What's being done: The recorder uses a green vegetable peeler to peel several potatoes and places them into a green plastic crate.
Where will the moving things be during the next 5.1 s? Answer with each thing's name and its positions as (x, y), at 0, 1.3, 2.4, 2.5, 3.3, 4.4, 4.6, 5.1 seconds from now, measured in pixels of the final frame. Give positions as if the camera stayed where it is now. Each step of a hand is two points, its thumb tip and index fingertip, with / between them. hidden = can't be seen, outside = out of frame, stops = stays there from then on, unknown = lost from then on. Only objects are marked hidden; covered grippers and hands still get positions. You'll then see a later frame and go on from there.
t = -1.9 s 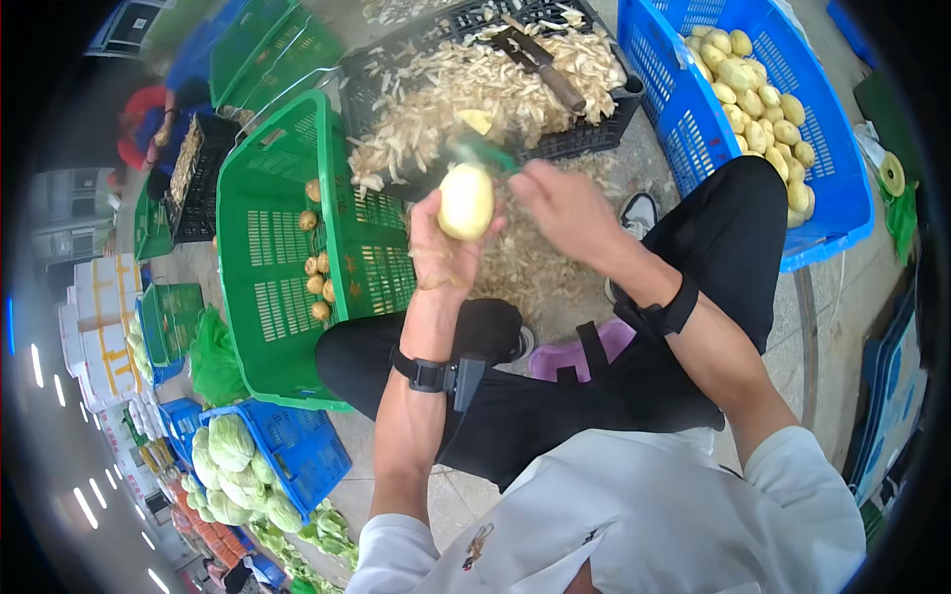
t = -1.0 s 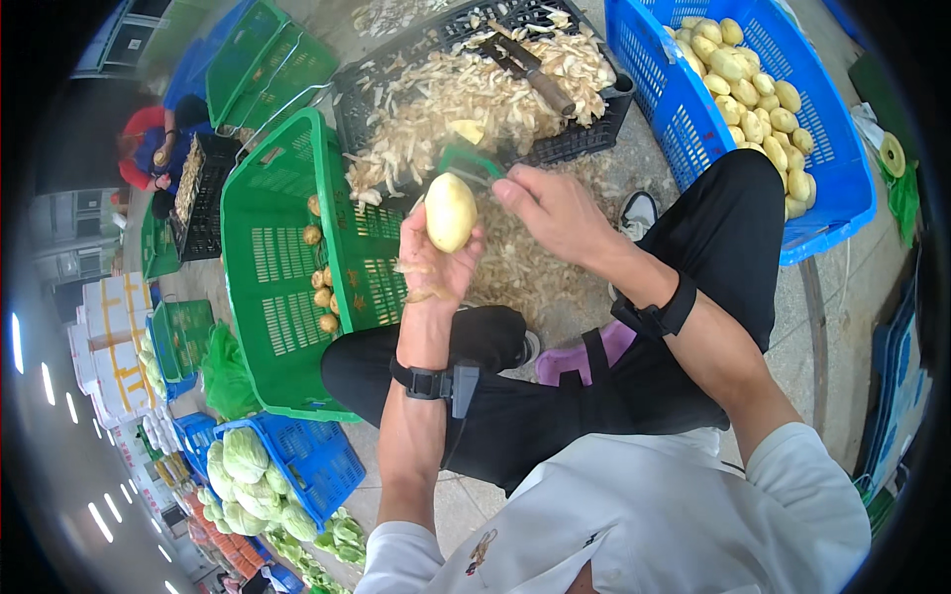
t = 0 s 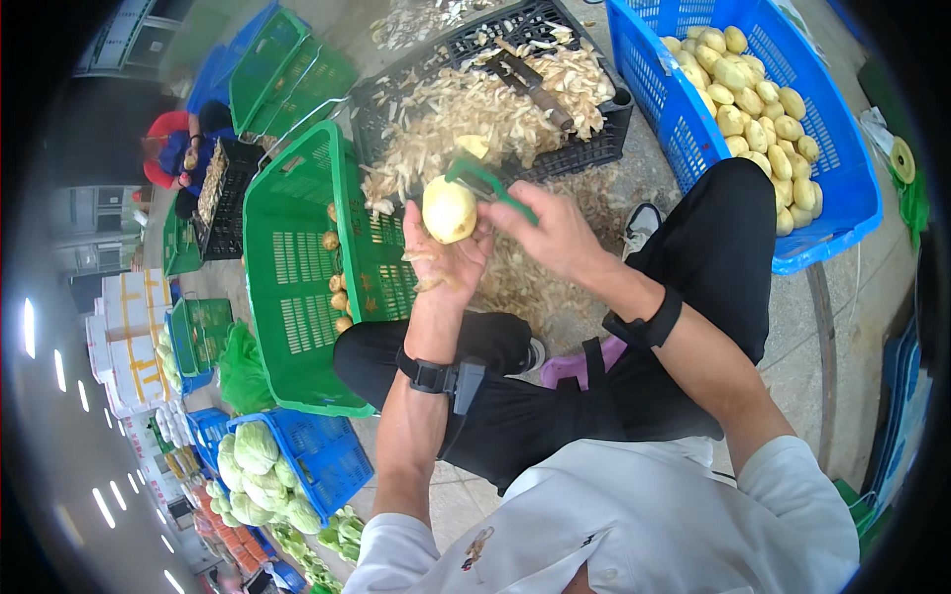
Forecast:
green vegetable peeler: (487, 184) (590, 122) (562, 136) (560, 135) (411, 205) (467, 226) (504, 167) (471, 214)
large oval potato: hidden hidden (375, 279) (377, 277) (349, 244) (460, 225) stops
left hand: (418, 199)/(465, 185) (481, 173)/(480, 145) (381, 282)/(362, 285) (386, 279)/(365, 279) (310, 227)/(351, 215) (423, 205)/(463, 201) (431, 202)/(469, 201) (424, 210)/(465, 200)
right hand: (494, 211)/(506, 212) (554, 145)/(555, 149) (563, 168)/(563, 157) (562, 170)/(563, 159) (440, 229)/(454, 224) (490, 230)/(509, 232) (512, 202)/(534, 211) (496, 228)/(516, 234)

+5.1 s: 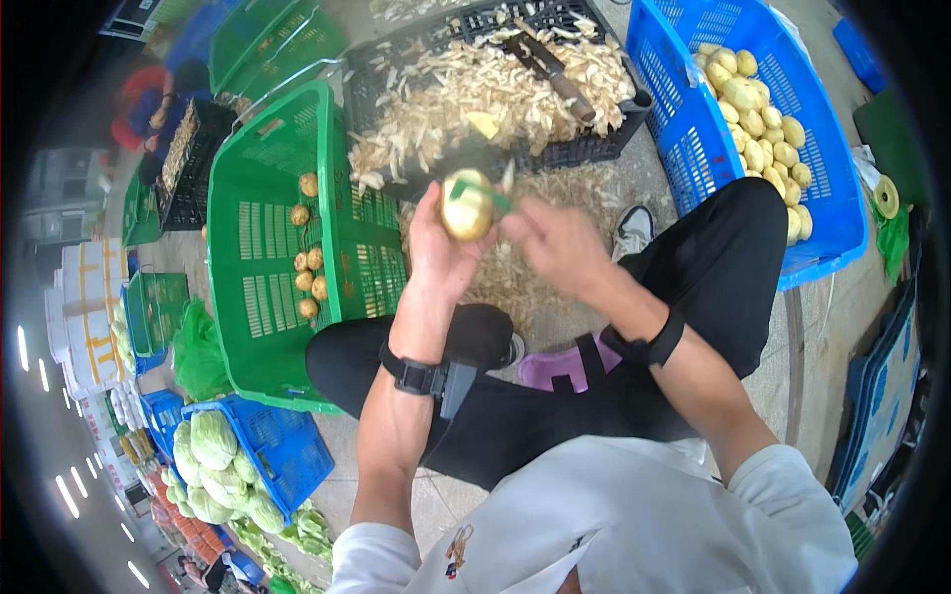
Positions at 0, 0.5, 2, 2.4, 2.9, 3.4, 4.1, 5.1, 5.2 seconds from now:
green vegetable peeler: (484, 196) (472, 218) (492, 167) (508, 157) (485, 161) (502, 160) (530, 147) (484, 185) (493, 169)
right hand: (513, 215)/(529, 223) (500, 227)/(515, 230) (518, 189)/(536, 207) (530, 179)/(540, 200) (511, 184)/(539, 200) (523, 194)/(540, 209) (536, 177)/(556, 193) (511, 206)/(532, 219) (513, 194)/(535, 209)

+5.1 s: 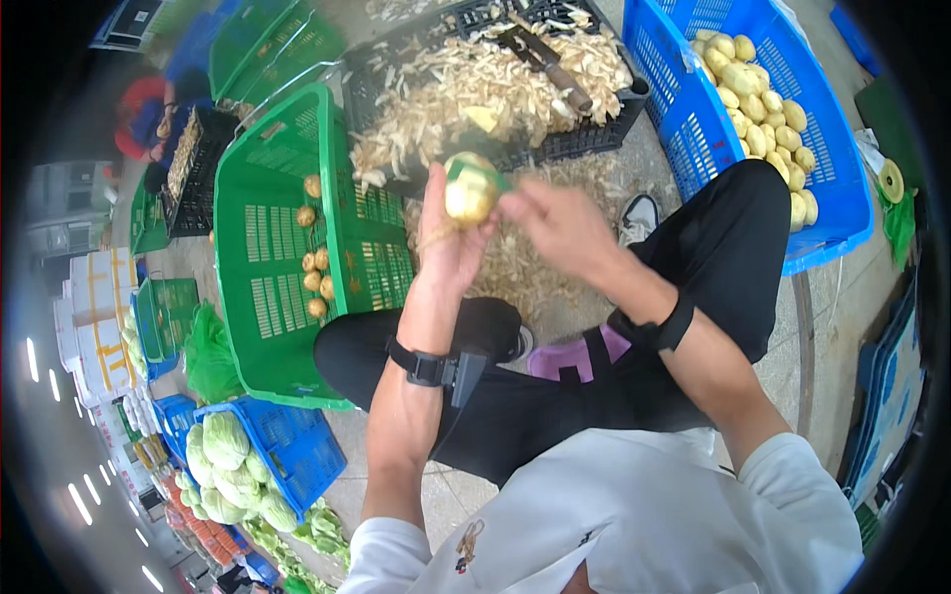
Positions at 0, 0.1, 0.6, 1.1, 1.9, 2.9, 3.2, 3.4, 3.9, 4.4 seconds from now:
green vegetable peeler: (484, 177) (493, 161) (535, 137) (496, 149) (486, 170) (532, 139) (504, 154) (480, 147) (486, 167) (545, 109)
large oval potato: (470, 190) (470, 193) (466, 187) (467, 192) (474, 193) (464, 198) (467, 209) (457, 202) stops
left hand: (429, 170)/(473, 170) (430, 168)/(475, 166) (424, 165)/(484, 165) (420, 172)/(478, 168) (442, 176)/(482, 170) (419, 178)/(489, 175) (420, 184)/(493, 181) (411, 183)/(482, 179) stops
right hand: (511, 196)/(534, 209) (514, 185)/(536, 199) (545, 161)/(556, 185) (523, 183)/(540, 202) (513, 191)/(540, 201) (536, 171)/(552, 184) (532, 174)/(552, 185) (516, 168)/(537, 180) (515, 186)/(538, 188) (550, 139)/(566, 158)

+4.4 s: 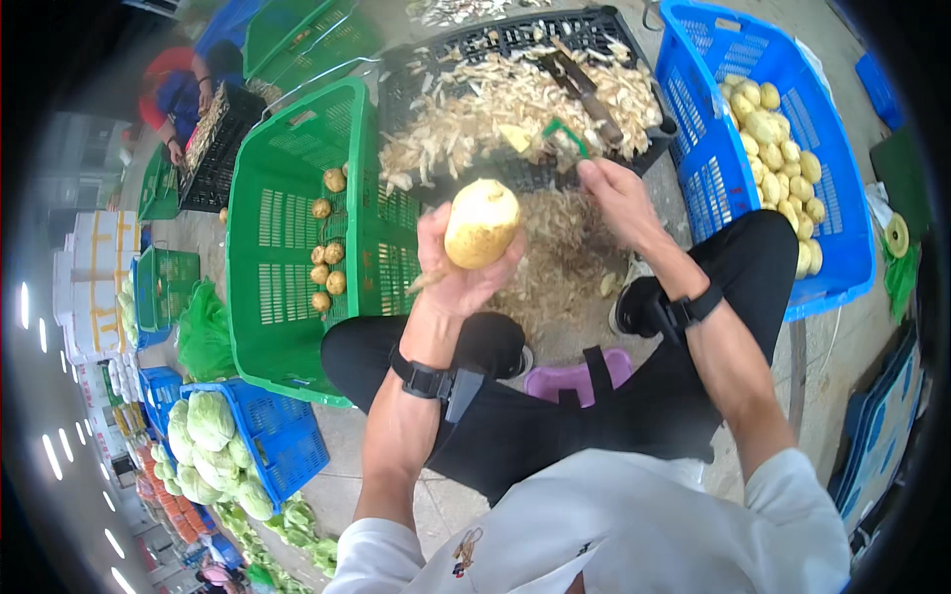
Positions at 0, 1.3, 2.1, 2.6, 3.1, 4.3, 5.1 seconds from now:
green vegetable peeler: (568, 140) (516, 212) (597, 86) (481, 208) (482, 213) (508, 172) (531, 158)
large oval potato: (481, 224) (473, 203) (461, 191) (468, 205) (476, 216) stops
wooden-handled knife: (581, 92) (467, 200) (580, 88) (581, 101) stops
left hand: (431, 201)/(507, 202) (433, 192)/(473, 181) (427, 182)/(463, 163) (426, 184)/(466, 180) (434, 193)/(472, 189) (444, 195)/(487, 192) (444, 187)/(487, 181)
right hand: (570, 170)/(582, 189) (534, 249)/(543, 213) (588, 103)/(610, 108) (508, 229)/(524, 219) (507, 233)/(531, 232) (521, 203)/(538, 211) (545, 184)/(564, 198)

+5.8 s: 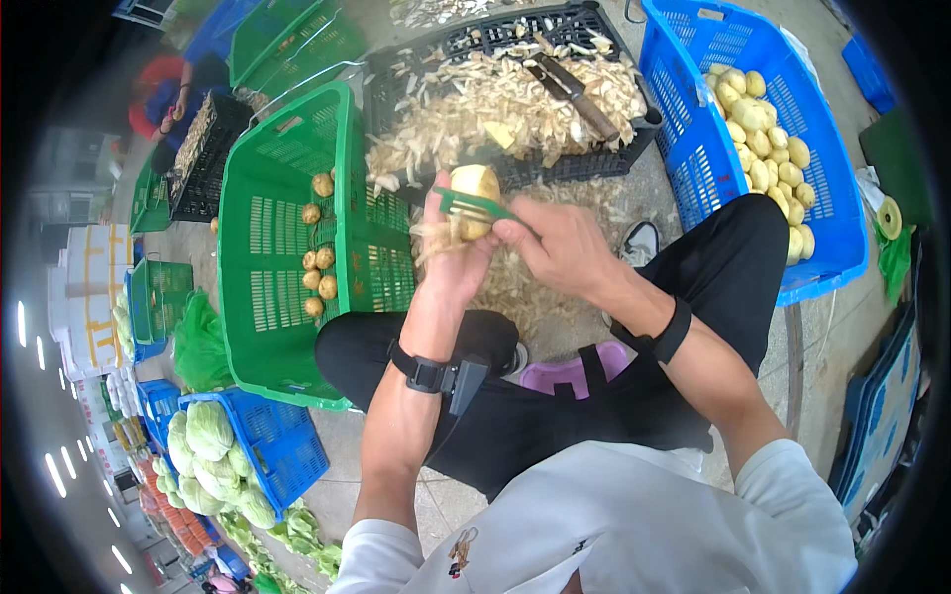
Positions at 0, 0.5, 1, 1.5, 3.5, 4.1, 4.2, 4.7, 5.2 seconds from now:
green vegetable peeler: (478, 206) (486, 210) (522, 160) (498, 167) (568, 144) (508, 161) (549, 149) (496, 180) (532, 158)
left hand: (428, 178)/(476, 176) (434, 182)/(480, 177) (444, 173)/(490, 175) (437, 177)/(486, 181) (503, 196)/(474, 167) (481, 196)/(474, 177) (478, 193)/(476, 174) (469, 197)/(481, 177) (444, 187)/(490, 174)
right hand: (505, 228)/(524, 228) (511, 228)/(521, 225) (538, 181)/(558, 192) (519, 197)/(543, 209) (570, 166)/(585, 188) (536, 188)/(554, 201) (553, 175)/(568, 191) (527, 193)/(543, 209) (545, 180)/(561, 198)

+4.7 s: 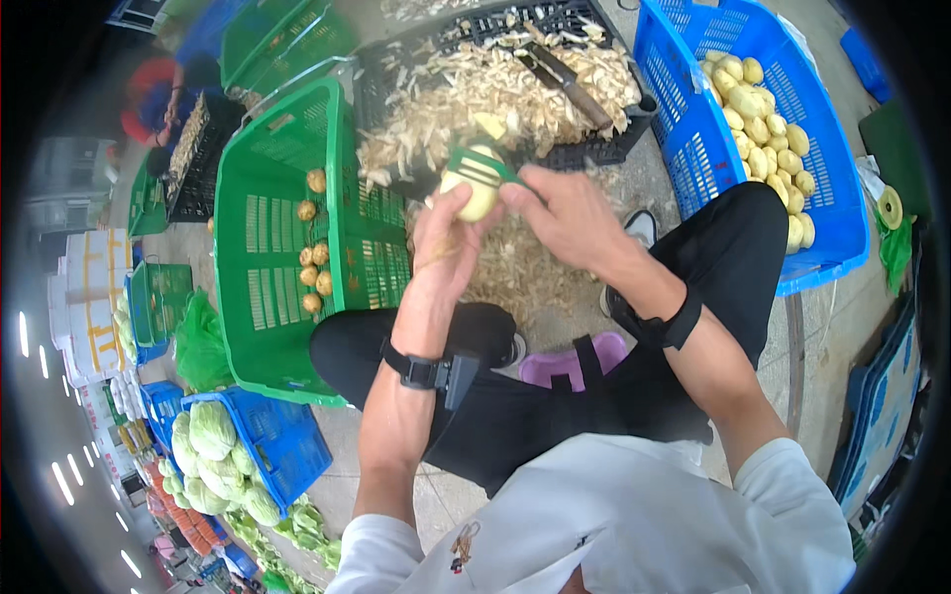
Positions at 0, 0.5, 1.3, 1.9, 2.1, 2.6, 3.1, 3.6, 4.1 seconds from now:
green vegetable peeler: (487, 169) (524, 146) (545, 141) (504, 149) (517, 152) (537, 133) (489, 145) (513, 150) (568, 117)
left hand: (460, 187)/(473, 167) (434, 177)/(481, 164) (431, 168)/(471, 162) (439, 173)/(483, 166) (445, 172)/(487, 165) (434, 164)/(477, 152) (427, 168)/(477, 163) (441, 177)/(480, 172) (434, 181)/(483, 166)
right hand: (518, 182)/(536, 197) (537, 167)/(554, 185) (552, 169)/(565, 193) (524, 176)/(536, 196) (531, 172)/(544, 186) (547, 160)/(558, 181) (520, 169)/(528, 191) (522, 172)/(544, 186) (567, 146)/(563, 172)

